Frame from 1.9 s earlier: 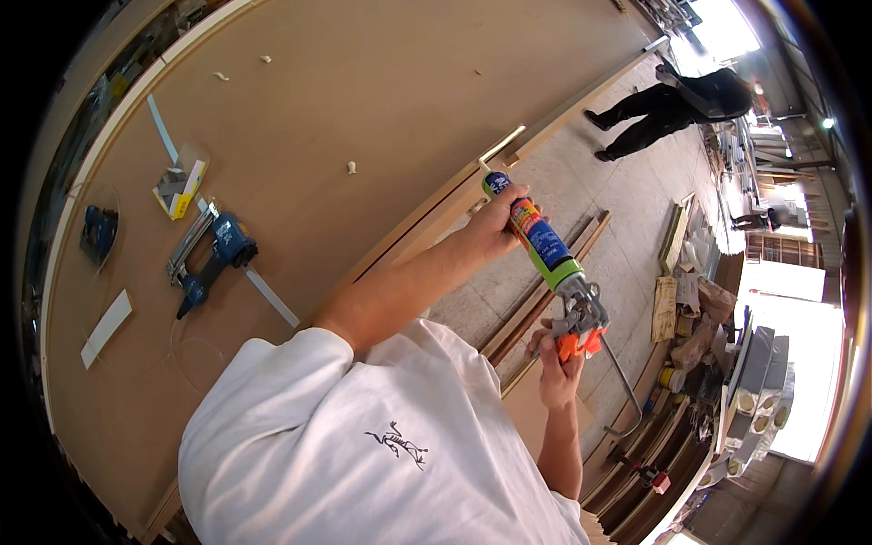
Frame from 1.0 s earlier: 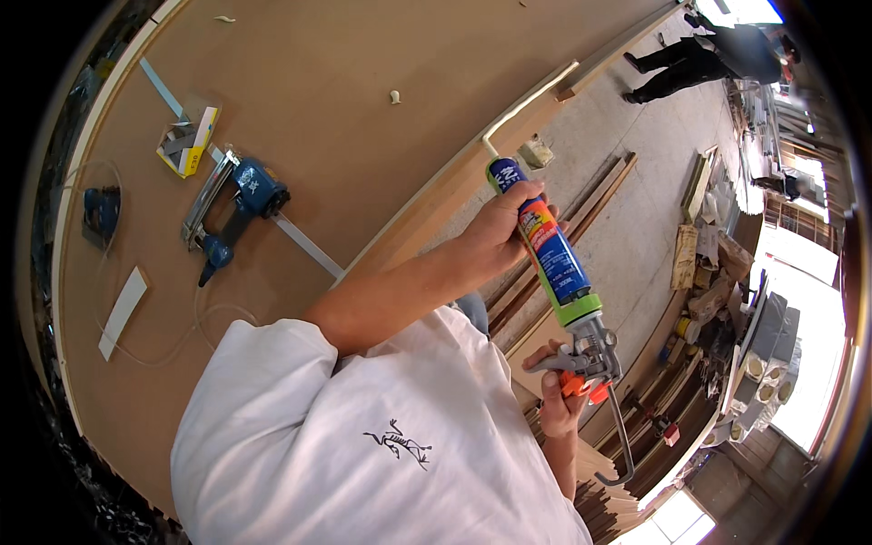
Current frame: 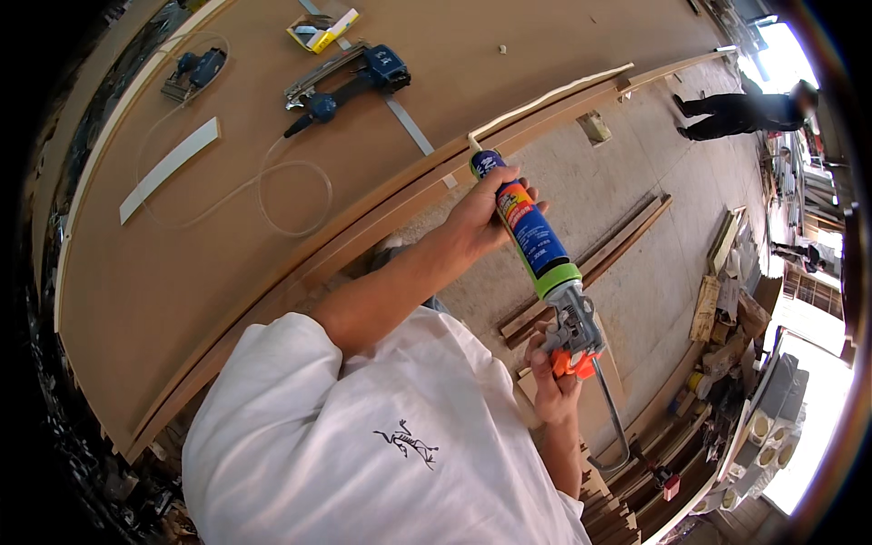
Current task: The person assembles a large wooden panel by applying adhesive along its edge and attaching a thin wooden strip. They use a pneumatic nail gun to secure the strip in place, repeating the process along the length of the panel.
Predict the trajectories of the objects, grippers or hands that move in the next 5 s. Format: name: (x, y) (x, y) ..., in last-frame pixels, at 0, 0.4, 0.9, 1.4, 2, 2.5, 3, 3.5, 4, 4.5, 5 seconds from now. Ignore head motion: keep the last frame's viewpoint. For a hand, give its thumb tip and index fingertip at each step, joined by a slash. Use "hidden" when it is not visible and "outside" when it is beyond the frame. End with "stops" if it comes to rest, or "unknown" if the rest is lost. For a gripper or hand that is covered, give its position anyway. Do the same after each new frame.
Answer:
green caulking gun with blue adhesive cartridge: (548, 262) (506, 284) (418, 352) (369, 389) (353, 390) (337, 384) (336, 386) (304, 409) (253, 443) (244, 437) (222, 441)
left hand: (514, 169)/(515, 177) (479, 191)/(480, 197) (411, 250)/(418, 257) (360, 285)/(367, 292) (334, 291)/(342, 297) (318, 291)/(330, 291) (310, 291)/(323, 291) (281, 309)/(301, 309) (237, 356)/(258, 356) (219, 360)/(236, 358) (198, 375)/(211, 373)
right hand: (531, 355)/(543, 329) (485, 385)/(499, 353) (383, 440)/(403, 421) (341, 462)/(361, 447) (342, 469)/(363, 447) (336, 462)/(349, 448) (338, 463)/(351, 438) (306, 485)/(319, 475) (252, 501)/(267, 487) (251, 490)/(262, 483) (235, 493)/(243, 491)

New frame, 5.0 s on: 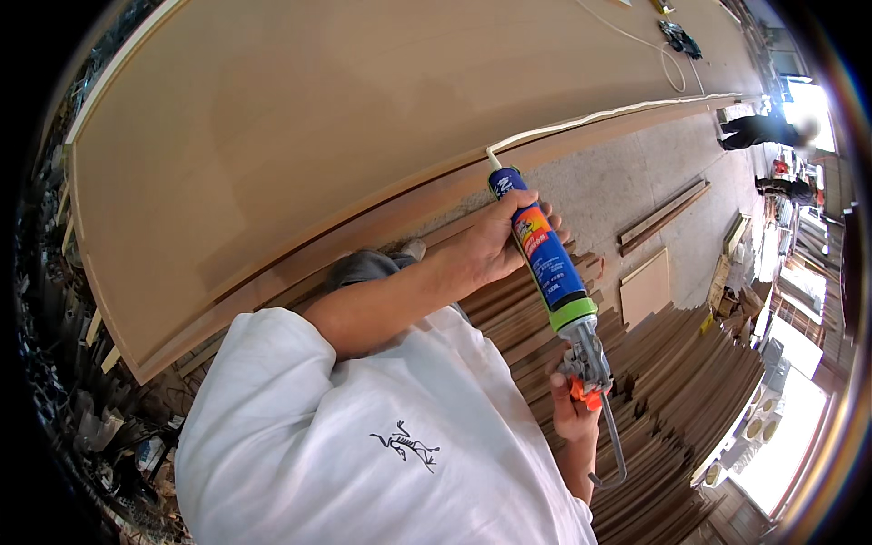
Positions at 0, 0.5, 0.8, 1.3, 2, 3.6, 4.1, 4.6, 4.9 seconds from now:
green caulking gun with blue adhesive cartridge: (561, 287) (512, 343) (490, 356) (445, 380) (354, 407) outside (340, 12) stops
left hand: (536, 195)/(538, 200) (465, 243)/(472, 245) (438, 261)/(447, 260) (366, 295)/(384, 285) (254, 344)/(267, 330) (278, 10)/(273, 5) outside (692, 105)/(695, 110) (687, 109)/(690, 111)
right hand: (553, 374)/(558, 370) (492, 429)/(498, 423) (465, 449)/(480, 417) (447, 463)/(450, 437) (395, 477)/(377, 441) (551, 320)/(554, 303) (641, 211)/(642, 200) (716, 144)/(726, 136) (720, 105)/(723, 85)

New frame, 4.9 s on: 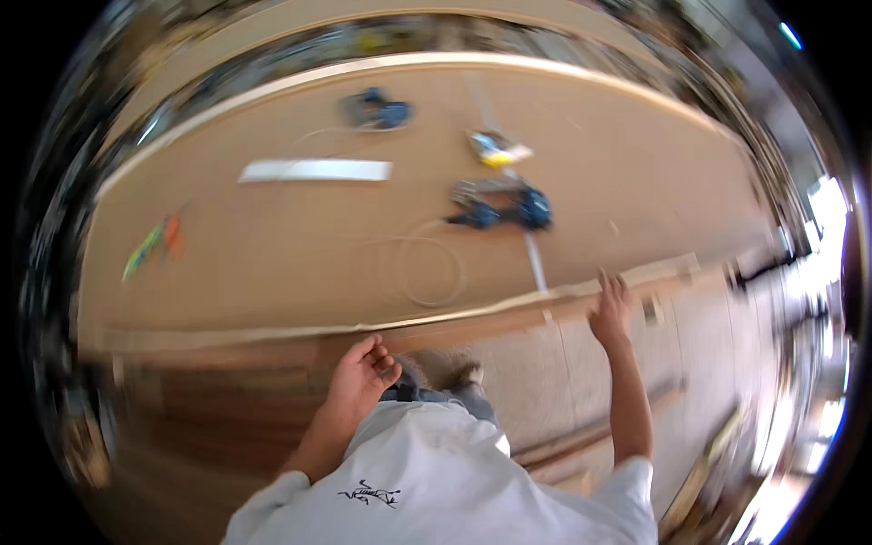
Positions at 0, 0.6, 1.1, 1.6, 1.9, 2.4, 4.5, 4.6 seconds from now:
long thin wooden strip: (395, 326) (412, 294) (392, 322) (427, 348) (430, 344) (417, 349) (420, 401) (423, 403)
left hand: (371, 338)/(378, 341) (350, 354)/(355, 357) (234, 334)/(254, 312) (181, 340)/(207, 324) (161, 334)/(172, 320) (173, 347)/(165, 341) (193, 350)/(196, 355) (192, 349)/(196, 356)
right hand: (600, 310)/(605, 271) (616, 286)/(603, 254) (687, 313)/(678, 260) (705, 335)/(688, 325) (704, 312)/(684, 298) (655, 310)/(670, 316) (657, 302)/(678, 305) (658, 306)/(673, 307)

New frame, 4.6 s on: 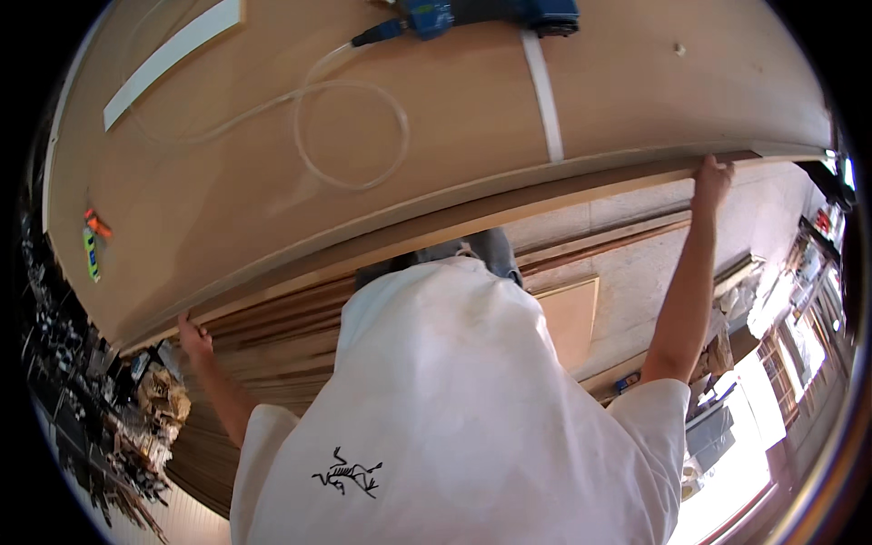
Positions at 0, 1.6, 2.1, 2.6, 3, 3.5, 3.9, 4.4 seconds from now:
long thin wooden strip: (416, 232) (381, 229) (269, 271) (206, 290) (203, 292) (202, 287) (198, 302) (191, 305)
left hand: (182, 314)/(188, 313) (198, 297)/(215, 306) (152, 326)/(167, 333) (140, 305)/(146, 311) (142, 310)/(145, 316) stops

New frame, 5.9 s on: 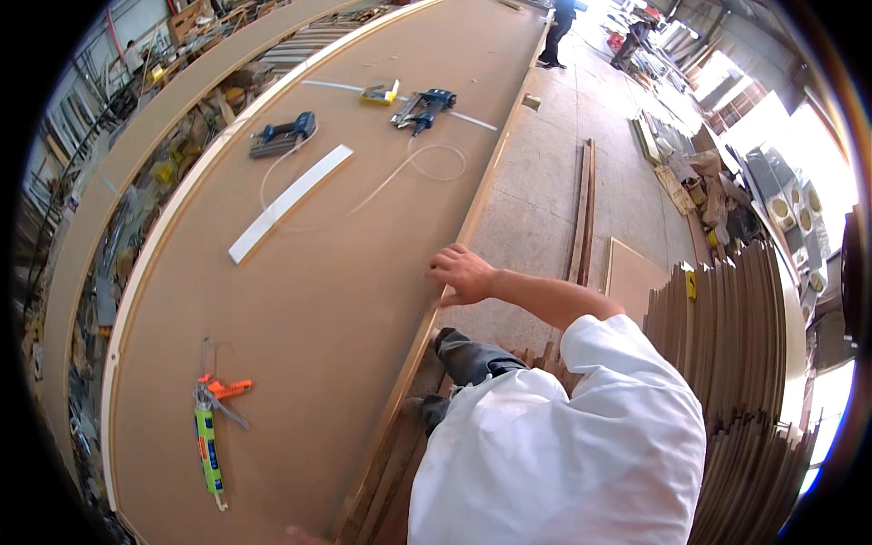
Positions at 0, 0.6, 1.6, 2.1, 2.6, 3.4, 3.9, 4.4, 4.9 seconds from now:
long thin wooden strip: (456, 252) (445, 238) (476, 197) (503, 147) (491, 140) (484, 192) (484, 192) (457, 171) (464, 172)
large blue pneumatic nail gun: (424, 110) (424, 110) (424, 110) (424, 110) (424, 110) (411, 128) (514, 70) (565, 103) (540, 92)
left hand: (319, 501)/(293, 505) (420, 314)/(396, 312) (455, 204)/(442, 208) (519, 109)/(507, 102) (514, 111)/(503, 105) (418, 144)/(405, 130) (523, 87)/(518, 70) (510, 78)/(498, 76) (506, 84)/(494, 85)
right hand: (438, 301)/(429, 275) (463, 181)/(480, 181) (526, 90)/(525, 101) (513, 88)/(518, 97) (515, 87)/(519, 97) (538, 100)/(538, 106) (520, 74)/(511, 81) (567, 102)/(560, 103) (537, 93)/(536, 94)

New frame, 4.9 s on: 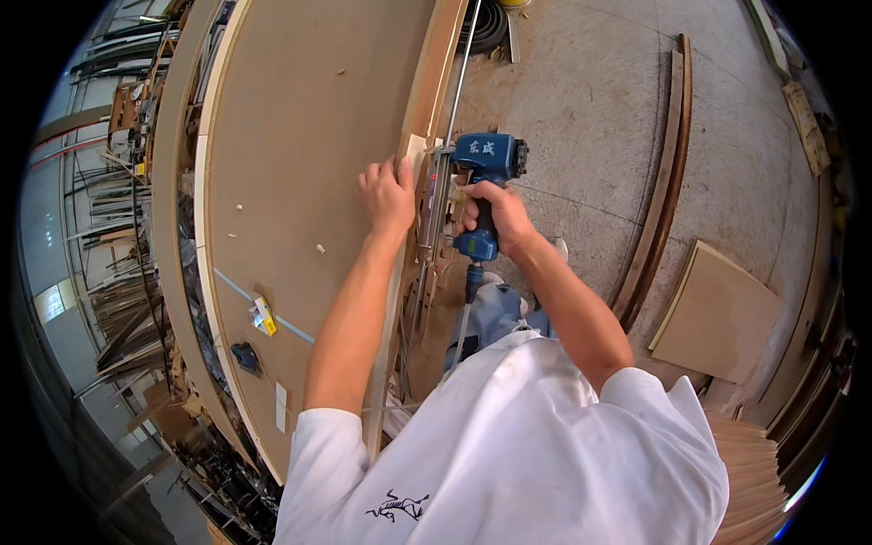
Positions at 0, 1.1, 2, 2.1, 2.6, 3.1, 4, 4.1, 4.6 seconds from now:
long thin wooden strip: (376, 402) (373, 411) (370, 412) (369, 414) (375, 398) (369, 403) (357, 416) stops
large blue pneumatic nail gun: (473, 195) (469, 195) (456, 253) (452, 259) (445, 297) (433, 330) (419, 377) stops
left hand: (406, 162)/(393, 159) (393, 160)/(380, 164) (370, 155)/(374, 159) (364, 168)/(368, 164) (369, 313)/(367, 299) (359, 346)/(359, 339) (348, 338)/(350, 333) stops
right hand: (470, 188)/(467, 192) (463, 190)/(456, 191) (448, 249)/(441, 248) (445, 255)/(438, 253) (442, 291)/(437, 292) (430, 326)/(427, 323) (411, 374)/(408, 368) (412, 372)/(408, 365) (417, 366)/(413, 361)

